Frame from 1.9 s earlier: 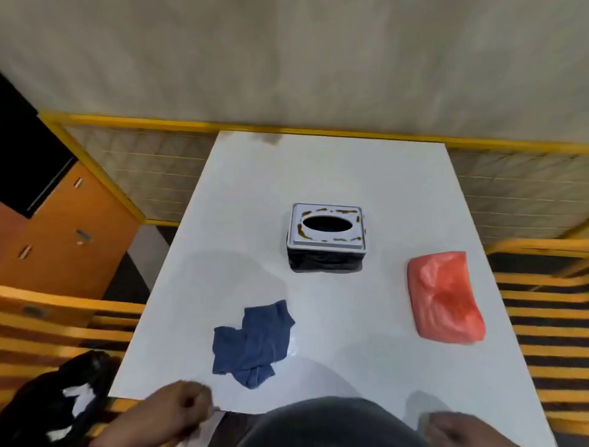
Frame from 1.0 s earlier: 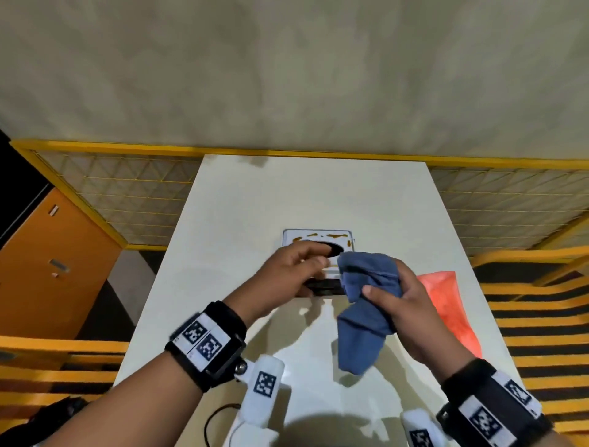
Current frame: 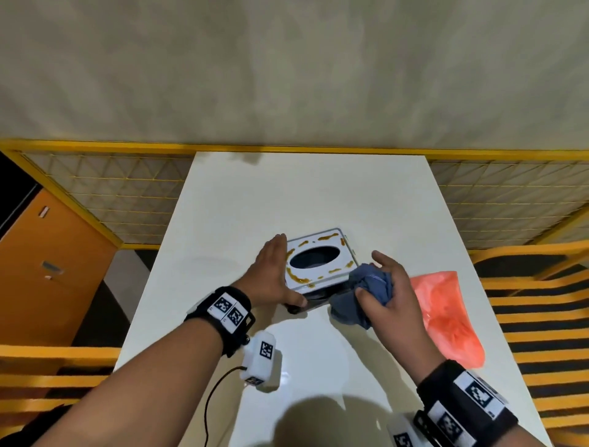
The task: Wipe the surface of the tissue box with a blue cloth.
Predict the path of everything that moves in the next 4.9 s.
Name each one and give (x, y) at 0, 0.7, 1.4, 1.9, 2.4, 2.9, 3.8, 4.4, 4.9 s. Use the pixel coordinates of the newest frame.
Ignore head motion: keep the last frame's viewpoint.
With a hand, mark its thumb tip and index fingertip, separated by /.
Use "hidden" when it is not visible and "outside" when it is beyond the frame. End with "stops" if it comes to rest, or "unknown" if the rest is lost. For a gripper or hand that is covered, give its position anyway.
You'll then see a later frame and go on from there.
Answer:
blue cloth: (361, 292) (316, 282) (305, 289) (331, 290) (332, 290) (313, 297) (319, 310) (323, 319) (320, 317)
left hand: (306, 301)/(283, 235) (312, 312)/(281, 250) (310, 307)/(282, 250) (311, 311)/(283, 249) (310, 311)/(282, 248) (311, 311)/(283, 248) (313, 315)/(283, 249) (312, 312)/(284, 249) (312, 309)/(284, 250)
right hand: (361, 289)/(367, 268) (312, 307)/(306, 292) (300, 317)/(296, 304) (333, 312)/(318, 303) (334, 295)/(339, 294) (318, 303)/(319, 306) (349, 288)/(351, 289) (331, 317)/(321, 299) (328, 310)/(325, 303)

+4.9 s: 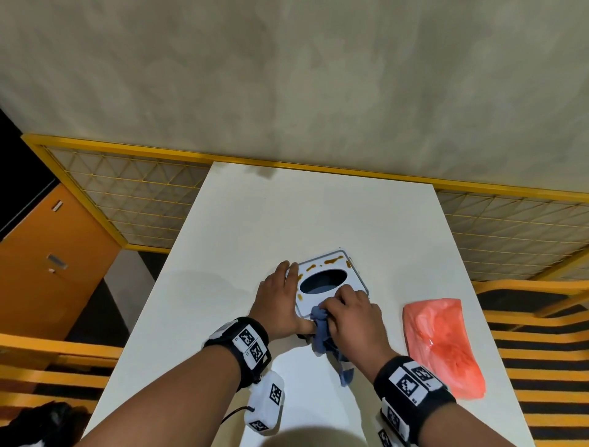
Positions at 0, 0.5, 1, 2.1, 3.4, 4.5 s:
black tissue box with white lid: (328, 285) (324, 293) (312, 338) (315, 328) (314, 338) (332, 350)
blue cloth: (323, 334) (353, 331) (356, 396) (323, 353) (351, 374) (381, 378)
left hand: (317, 324)/(294, 264) (303, 331)/(295, 267) (274, 335)/(312, 290) (311, 365)/(282, 285) (302, 365)/(284, 281) (307, 400)/(297, 316)
right hand: (332, 326)/(330, 319) (374, 309)/(361, 301) (366, 370)/(353, 361) (332, 376)/(315, 362) (352, 343)/(347, 341) (392, 335)/(378, 329)

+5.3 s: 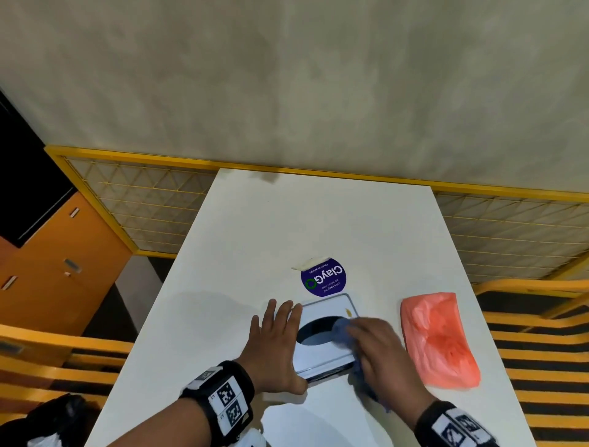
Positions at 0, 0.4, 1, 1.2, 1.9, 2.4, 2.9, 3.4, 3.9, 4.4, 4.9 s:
black tissue box with white lid: (325, 337) (323, 335) (322, 335) (327, 335) (325, 336) (327, 335) (325, 337) (334, 338) (359, 327) (317, 321) (307, 327)
blue cloth: (348, 343) (350, 360) (355, 347) (369, 368) (372, 362) (377, 362) (361, 341) (385, 361) (410, 355) (363, 319) (325, 325)
left hand: (304, 383)/(297, 306) (304, 380)/(296, 305) (303, 380)/(295, 304) (302, 381)/(296, 304) (302, 380)/(297, 303) (303, 379)/(296, 304) (302, 381)/(298, 304) (334, 389)/(333, 315) (344, 351)/(353, 290) (316, 335)/(309, 304) (315, 337)/(310, 305)
right hand: (362, 353)/(343, 333) (347, 343)/(331, 325) (358, 307)/(352, 304) (371, 335)/(376, 341) (349, 302)/(343, 301) (363, 315)/(353, 307) (362, 349)/(349, 333) (392, 325)/(385, 324) (426, 317)/(419, 313) (363, 293)/(365, 287) (319, 311)/(305, 300)

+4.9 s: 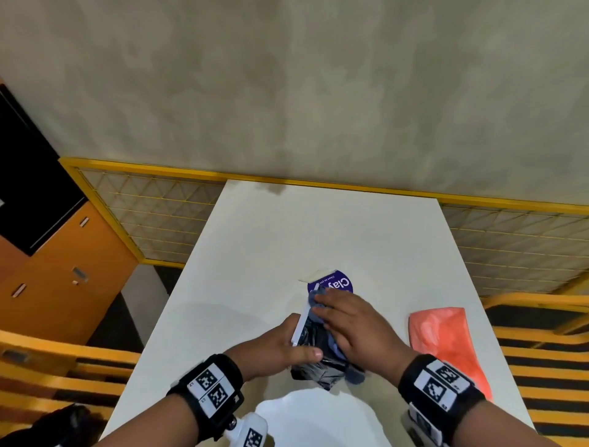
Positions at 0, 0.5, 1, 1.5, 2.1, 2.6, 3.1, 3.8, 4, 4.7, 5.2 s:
black tissue box with white lid: (316, 341) (328, 324) (325, 336) (320, 345) (327, 331) (328, 341) (312, 356) (313, 357) (323, 345) (325, 345) (341, 336)
blue cloth: (333, 339) (316, 354) (349, 313) (326, 326) (316, 344) (366, 336) (361, 366) (316, 350) (354, 349) (358, 340) (298, 360)
left hand: (324, 351)/(318, 319) (321, 355)/(318, 326) (323, 353)/(325, 320) (324, 355)/(321, 320) (322, 357)/(322, 323) (318, 359)/(322, 328) (297, 396)/(280, 301) (314, 399)/(292, 327) (319, 391)/(298, 322) (322, 392)/(304, 322) (313, 396)/(307, 326)
right hand: (328, 325)/(314, 313) (326, 366)/(310, 343) (349, 289)/(341, 279) (331, 326)/(320, 308) (324, 357)/(313, 333) (359, 292)/(357, 303) (351, 325)/(342, 325) (320, 353)/(310, 333) (356, 321)/(347, 308) (361, 324)/(353, 313) (304, 380)/(294, 358)

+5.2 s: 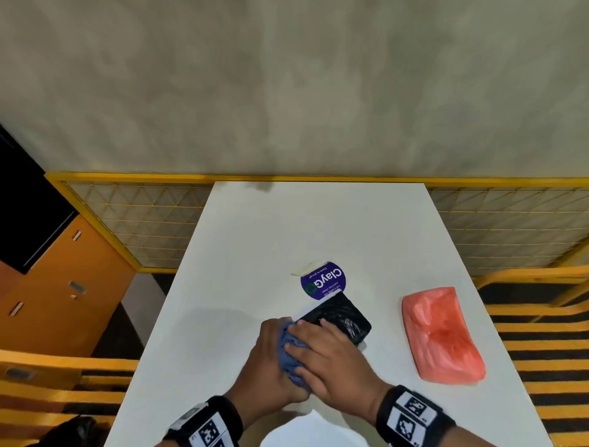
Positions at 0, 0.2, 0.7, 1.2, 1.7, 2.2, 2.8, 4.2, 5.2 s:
black tissue box with white lid: (331, 324) (314, 345) (331, 325) (319, 341) (339, 338) (335, 322) (324, 328) (326, 330) (312, 346)
blue cloth: (291, 352) (328, 321) (294, 350) (362, 330) (405, 370) (381, 323) (344, 314) (386, 345) (334, 336)
left hand: (308, 385)/(297, 318) (310, 390)/(292, 324) (304, 372)/(302, 327) (313, 396)/(287, 320) (373, 349)/(339, 274) (341, 346)/(318, 266) (330, 357)/(304, 278) (346, 366)/(307, 275) (307, 383)/(292, 315)
right hand: (297, 371)/(286, 350) (332, 326)/(323, 316) (294, 368)/(286, 345) (365, 307)/(354, 305) (421, 337)/(407, 337) (388, 313)/(375, 301) (349, 304)/(336, 287) (397, 309)/(385, 307) (339, 335)/(325, 312)

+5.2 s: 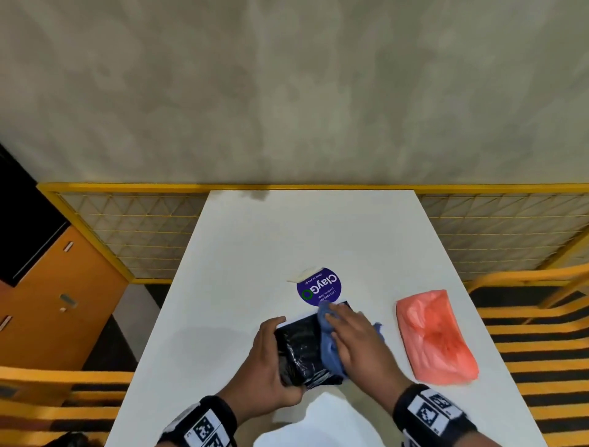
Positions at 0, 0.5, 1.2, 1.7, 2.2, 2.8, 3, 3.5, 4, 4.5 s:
black tissue box with white lid: (310, 349) (311, 350) (318, 342) (314, 350) (313, 340) (303, 353) (302, 354) (304, 355) (313, 354) (310, 362)
blue cloth: (331, 339) (327, 332) (374, 332) (340, 333) (385, 319) (314, 329) (306, 328) (350, 347) (334, 316) (304, 334)
left hand: (306, 387)/(290, 319) (307, 382)/(297, 316) (306, 381)/(285, 314) (309, 388)/(292, 320) (291, 331)/(261, 298) (285, 330)/(280, 324) (287, 332)/(281, 324) (294, 334)/(285, 321) (302, 330)/(284, 309) (298, 343)/(286, 323)
right hand: (335, 339)/(321, 316) (333, 321)/(319, 307) (376, 307)/(365, 300) (346, 325)/(334, 309) (395, 303)/(385, 292) (318, 334)/(310, 320) (310, 336)/(299, 322) (297, 333)/(283, 317) (338, 327)/(328, 309) (309, 348)/(295, 327)

